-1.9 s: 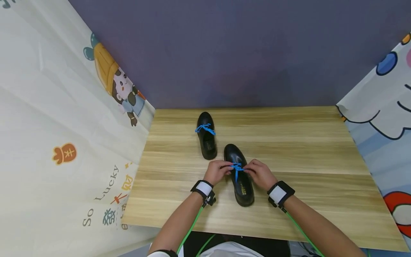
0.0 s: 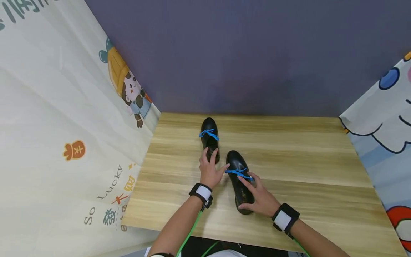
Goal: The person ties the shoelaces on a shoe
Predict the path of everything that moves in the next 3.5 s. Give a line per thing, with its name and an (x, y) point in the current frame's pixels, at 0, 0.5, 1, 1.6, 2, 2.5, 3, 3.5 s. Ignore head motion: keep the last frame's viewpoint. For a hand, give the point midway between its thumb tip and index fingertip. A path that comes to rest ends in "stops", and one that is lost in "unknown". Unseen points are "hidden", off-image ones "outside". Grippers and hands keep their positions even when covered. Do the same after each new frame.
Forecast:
black leather shoe: (240, 182) (239, 181) (240, 178) (242, 158) (246, 148) (248, 142) stops
black leather shoe: (210, 141) (210, 141) (210, 140) (216, 142) (224, 143) (230, 142) stops
blue shoelace: (239, 173) (238, 173) (238, 170) (242, 152) (246, 142) (248, 137) stops
left hand: (225, 158) (220, 156) (218, 156) (223, 160) (231, 162) (237, 161) stops
right hand: (242, 193) (238, 202) (238, 198) (239, 175) (243, 163) (245, 156) (246, 155) (248, 157)

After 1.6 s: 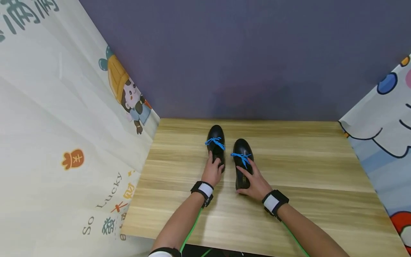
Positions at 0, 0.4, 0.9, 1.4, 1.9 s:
black leather shoe: (243, 163) (246, 153) (248, 147) stops
black leather shoe: (216, 148) (224, 148) (230, 147) stops
blue shoelace: (243, 157) (246, 147) (248, 142) stops
left hand: (224, 166) (232, 167) (237, 166) stops
right hand: (240, 180) (243, 168) (245, 161) (247, 160) (249, 163)

